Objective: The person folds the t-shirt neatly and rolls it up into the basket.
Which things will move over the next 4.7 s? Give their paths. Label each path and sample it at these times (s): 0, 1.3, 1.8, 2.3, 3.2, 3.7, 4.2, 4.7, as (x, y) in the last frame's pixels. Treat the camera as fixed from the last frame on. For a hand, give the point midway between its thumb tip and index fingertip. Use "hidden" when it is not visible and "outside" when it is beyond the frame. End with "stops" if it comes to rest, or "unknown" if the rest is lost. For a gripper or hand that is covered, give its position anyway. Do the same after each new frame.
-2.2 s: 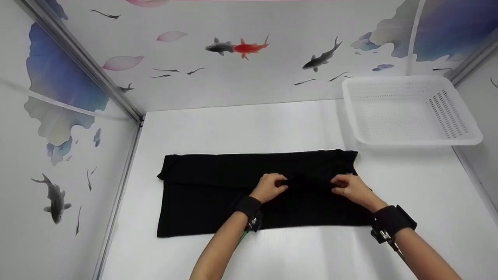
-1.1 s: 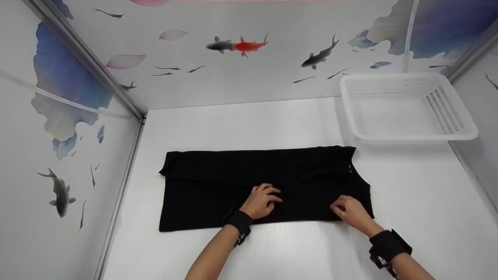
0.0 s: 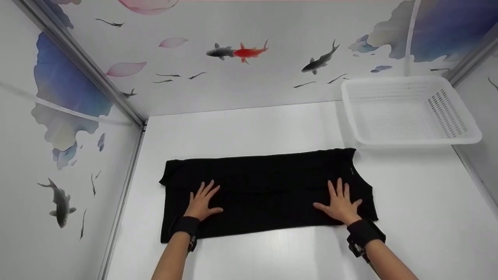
black t-shirt: (266, 194) (255, 188) (257, 186) (263, 184) (290, 191) (302, 192) (307, 193) (307, 192)
left hand: (225, 198) (227, 202) (233, 202) (242, 206) (269, 212) (289, 215) (294, 219) (284, 270)
right hand: (324, 193) (301, 176) (294, 180) (293, 178) (309, 194) (326, 191) (335, 196) (344, 247)

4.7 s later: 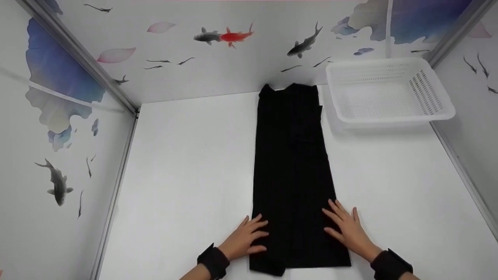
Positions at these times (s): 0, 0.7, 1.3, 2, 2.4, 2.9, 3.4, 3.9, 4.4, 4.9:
black t-shirt: (293, 170) (295, 170) (294, 171) (294, 161) stops
left hand: (271, 240) (261, 261) (264, 258) (264, 205) (263, 188) (263, 193) (255, 200) (255, 196) (257, 190) (262, 202)
right hand: (326, 218) (336, 259) (343, 257) (337, 205) (334, 187) (335, 188) (337, 188) (337, 187) (337, 187) (339, 200)

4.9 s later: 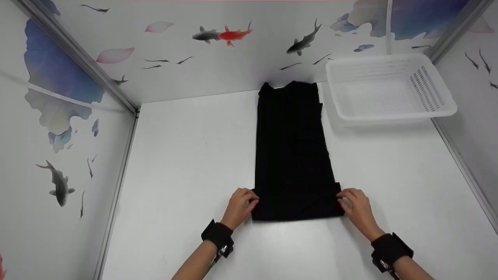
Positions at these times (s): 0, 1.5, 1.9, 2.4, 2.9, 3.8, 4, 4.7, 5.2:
black t-shirt: (293, 156) (296, 166) (295, 159) (295, 157) (294, 157) (294, 157) (294, 157) (295, 164) (294, 160)
left hand: (263, 201) (264, 223) (261, 186) (261, 179) (260, 179) (269, 207) (268, 205) (267, 211) (262, 185)
right hand: (340, 198) (350, 221) (343, 182) (336, 174) (335, 175) (337, 204) (337, 202) (343, 210) (342, 185)

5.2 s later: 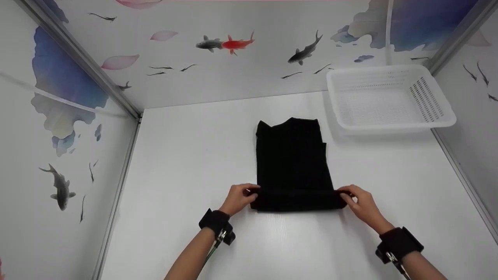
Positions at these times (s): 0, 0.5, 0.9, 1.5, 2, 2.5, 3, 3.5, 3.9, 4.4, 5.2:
black t-shirt: (294, 168) (294, 166) (294, 166) (292, 166) (292, 168) (294, 175) (293, 171) (293, 170) (293, 169) (292, 170) (293, 182)
left hand: (262, 192) (261, 177) (259, 176) (267, 204) (265, 204) (264, 199) (262, 172) (262, 168) (263, 173) (266, 195) (266, 201)
right hand: (342, 193) (334, 174) (334, 173) (333, 202) (336, 202) (341, 199) (332, 169) (328, 163) (331, 168) (332, 191) (335, 199)

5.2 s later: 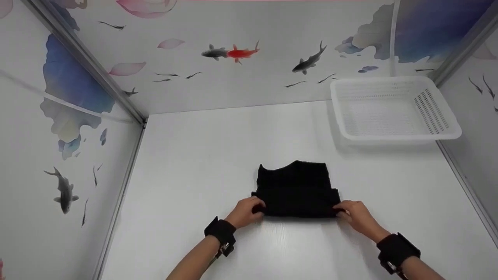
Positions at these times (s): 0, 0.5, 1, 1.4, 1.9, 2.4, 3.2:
black t-shirt: (295, 191) (297, 189) (295, 182) (295, 182) (292, 182) (298, 172) hidden
left hand: (267, 209) (266, 179) (264, 168) (261, 178) (267, 181) (271, 168) unknown
right hand: (338, 210) (336, 180) (331, 164) (335, 175) (327, 181) (335, 171) unknown

